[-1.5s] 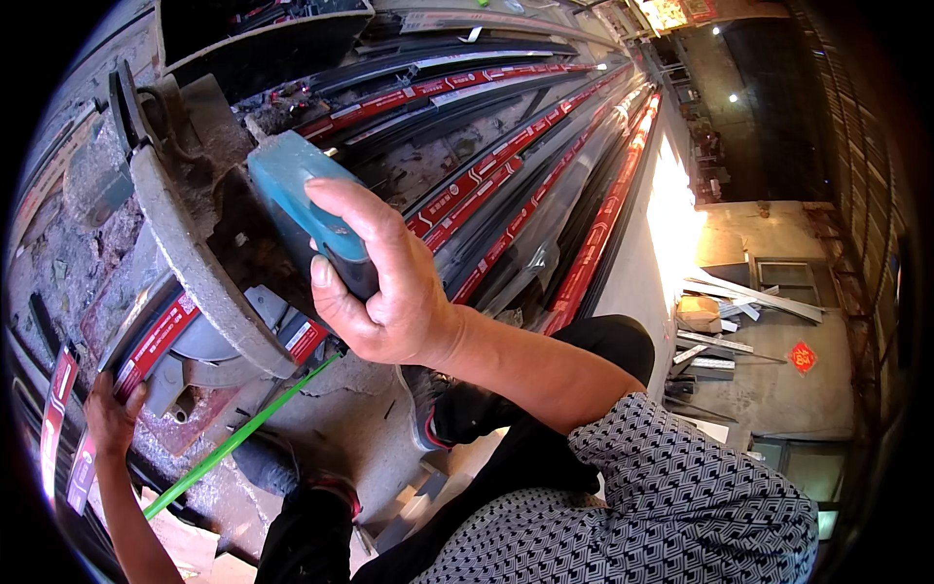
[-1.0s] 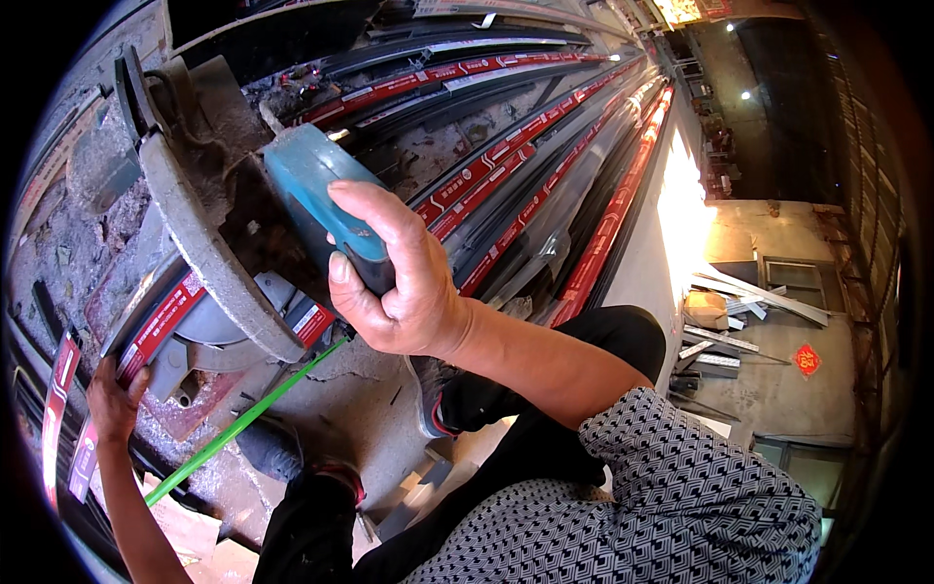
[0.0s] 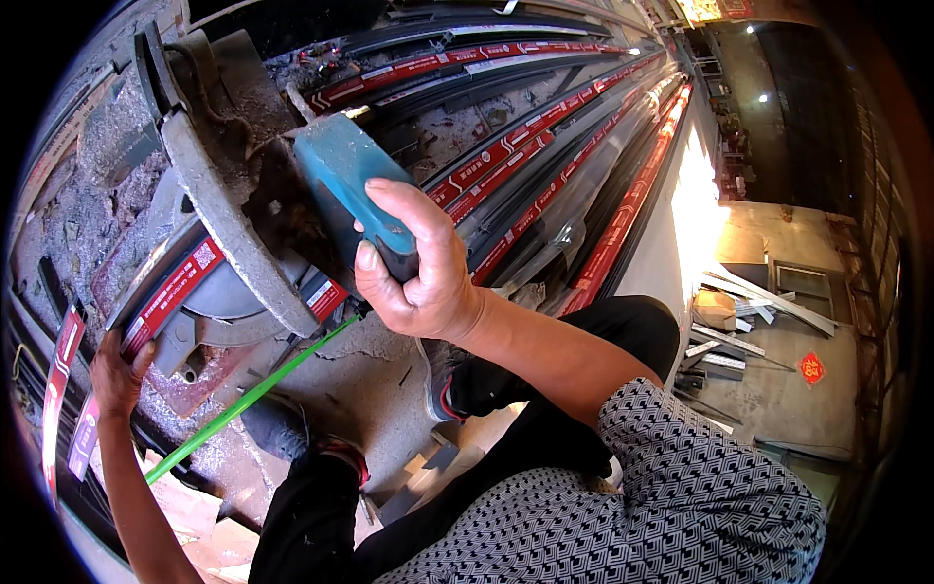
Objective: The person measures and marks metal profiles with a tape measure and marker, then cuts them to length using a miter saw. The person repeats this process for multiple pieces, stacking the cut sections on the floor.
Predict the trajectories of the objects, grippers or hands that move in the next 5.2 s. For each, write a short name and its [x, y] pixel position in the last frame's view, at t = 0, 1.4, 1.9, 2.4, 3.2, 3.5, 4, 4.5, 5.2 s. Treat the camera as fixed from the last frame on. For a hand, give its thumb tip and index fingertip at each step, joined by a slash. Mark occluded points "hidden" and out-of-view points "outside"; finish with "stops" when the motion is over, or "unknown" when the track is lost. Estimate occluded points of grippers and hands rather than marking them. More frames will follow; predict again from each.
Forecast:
miter saw with teal handle: [266, 197] [225, 130] [200, 85] [186, 55] stops
metal profile with red film: [139, 336] [140, 366] [156, 399] [175, 437] [198, 475] [197, 478] [200, 477] [215, 488] [250, 550]
short red-labeled profile offcut: [325, 298] [256, 217] [256, 217] [256, 217] [267, 224] [277, 235] [322, 258] outside hidden
left hand: [150, 344]/[122, 344] [173, 370]/[136, 347] [168, 399]/[139, 377] [177, 455]/[144, 441] [210, 493]/[181, 484] [213, 493]/[184, 488] [220, 493]/[196, 488] [225, 482]/[208, 479] [253, 489]/[231, 485]

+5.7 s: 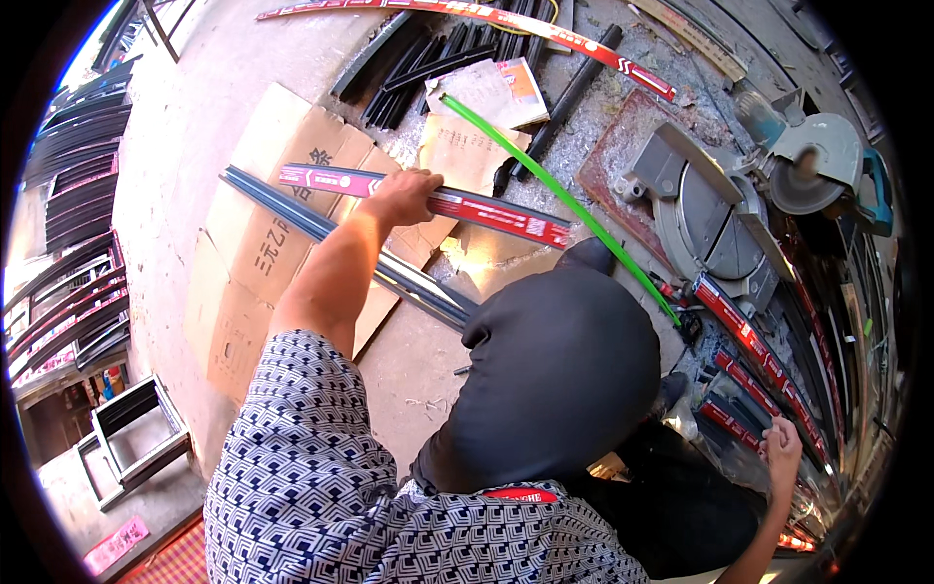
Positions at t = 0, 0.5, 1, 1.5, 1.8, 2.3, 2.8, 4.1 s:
metal profile with red film: [430, 199] [409, 211] [412, 243] [343, 198] [350, 194] stops
left hand: [427, 209]/[435, 190] [406, 220]/[417, 202] [398, 241]/[405, 232] [406, 235]/[411, 222] [478, 233]/[480, 220] [512, 253]/[510, 245] [496, 252]/[496, 246] [520, 244]/[517, 237]
right hand: [775, 427]/[773, 420] [773, 442]/[772, 436] [762, 442]/[761, 438] [715, 388]/[717, 387] [727, 326]/[713, 328] [733, 334]/[718, 330] [717, 350]/[706, 362] [706, 358]/[705, 358]

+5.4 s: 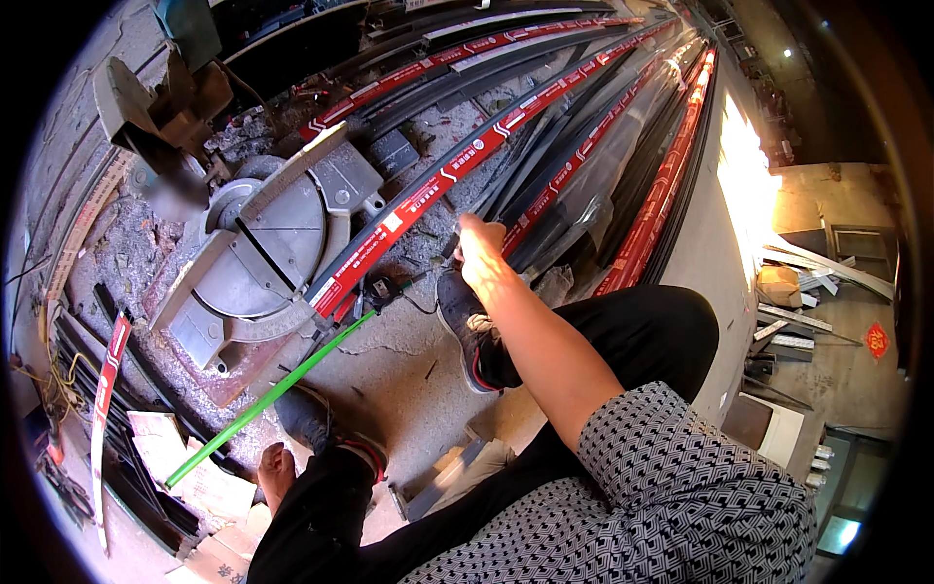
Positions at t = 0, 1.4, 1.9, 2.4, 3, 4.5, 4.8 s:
metal profile with red film: [426, 260] [441, 219] [396, 252] [406, 229] [481, 12] [325, 250] [314, 253]
left hand: [284, 451]/[281, 446] [307, 390]/[293, 363] [307, 374]/[317, 372] [279, 379]/[283, 359] [292, 384]/[297, 372] [216, 381]/[241, 363] [207, 379]/[231, 375]
right hand: [460, 217]/[467, 226] [363, 311]/[354, 285] [330, 332]/[315, 315] [483, 109]/[474, 115] outside [420, 136]/[417, 149] [396, 154]/[397, 162]

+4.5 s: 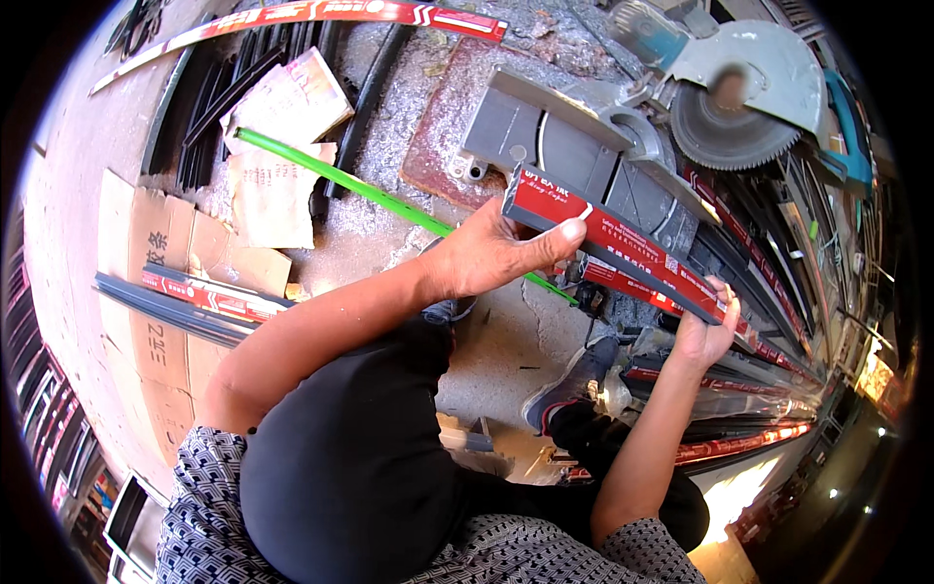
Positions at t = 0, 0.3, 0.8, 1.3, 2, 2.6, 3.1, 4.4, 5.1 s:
metal profile with red film: [628, 245] [619, 233] [570, 199] [500, 160] [490, 148] [494, 148] stops
tape measure with green blade: [409, 212] [409, 212] [409, 212] [409, 212] [409, 212] [434, 223] [418, 213] [467, 252] [493, 233]
left hand: [585, 231]/[579, 238] [570, 211]/[562, 229] [454, 144]/[469, 167] [348, 114]/[362, 119] [333, 94]/[353, 97] [340, 92]/[356, 93] [340, 92]/[358, 96] [430, 253]/[415, 240] [466, 240]/[459, 220]
right hand: [737, 297]/[730, 301] [715, 279]/[712, 284] [677, 237]/[663, 221] [603, 199]/[593, 197] [557, 301]/[556, 300] [579, 302]/[604, 285] [566, 323]/[586, 295] [601, 336]/[606, 319] [629, 312]/[631, 296]

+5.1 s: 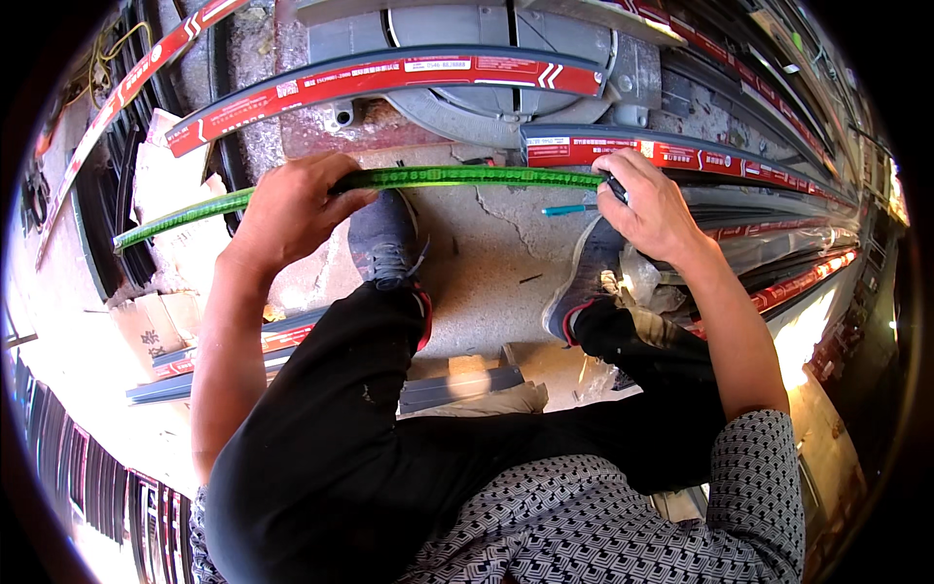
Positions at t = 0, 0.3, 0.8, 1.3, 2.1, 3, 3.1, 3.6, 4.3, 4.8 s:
metal profile with red film: [387, 74] [387, 74] [387, 74] [404, 71] [398, 61] [430, 59] stops
tape measure with green blade: [379, 178] [399, 157] [331, 129] [392, 82] [395, 81] [402, 76] [404, 76] [407, 76] [396, 79] [420, 70]
left hand: [365, 196]/[351, 178] [403, 175]/[393, 149] [443, 149]/[439, 115] [367, 99]/[367, 51] [346, 99]/[352, 51] [342, 95]/[349, 50] [341, 95]/[348, 51] [336, 96]/[347, 50] [328, 101]/[344, 46] [405, 117]/[442, 59]
right hand: [608, 189]/[604, 168] [582, 172]/[583, 153] [590, 139]/[592, 126] [613, 95]/[613, 84] [598, 92]/[602, 83] [591, 88]/[609, 76] [593, 88]/[613, 78] [589, 86]/[609, 81] [583, 87]/[601, 78] [586, 86]/[601, 78]

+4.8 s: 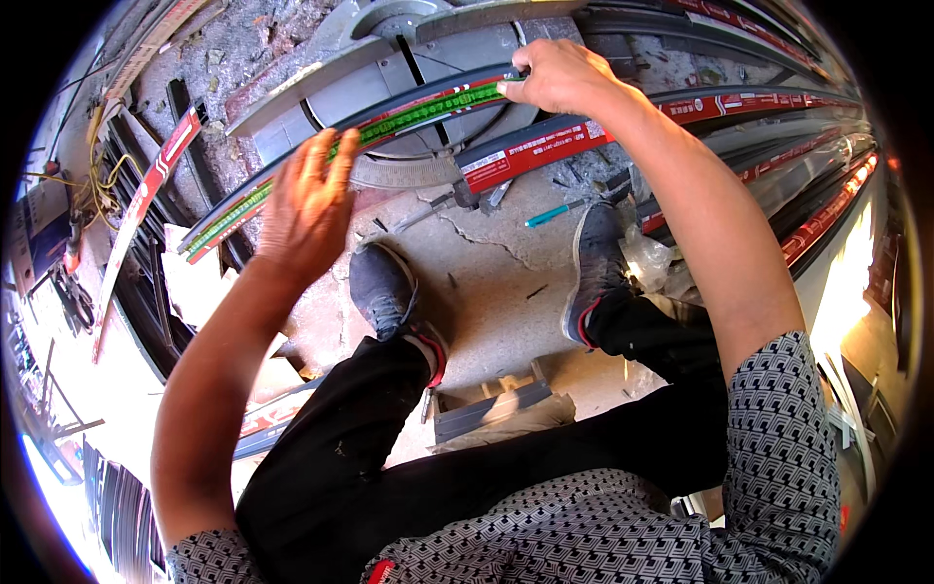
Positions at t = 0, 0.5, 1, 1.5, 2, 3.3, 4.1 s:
tape measure with green blade: [362, 134] [345, 146] [342, 146] [344, 132] [352, 130] [328, 143] [334, 143]
white marker pen: hidden hidden hidden hidden hidden [581, 156] [514, 107]
left hand: [349, 189]/[354, 130] [488, 147]/[456, 95] [504, 140]/[464, 92] [498, 129]/[457, 83] [496, 132]/[461, 84] [497, 129]/[462, 82] [488, 138]/[463, 85]
right hand: [507, 91]/[525, 73] [506, 90]/[522, 68] [506, 88]/[522, 69] [507, 72]/[524, 57] [606, 145]/[607, 149] [576, 152]/[574, 155] [492, 118]/[498, 114]

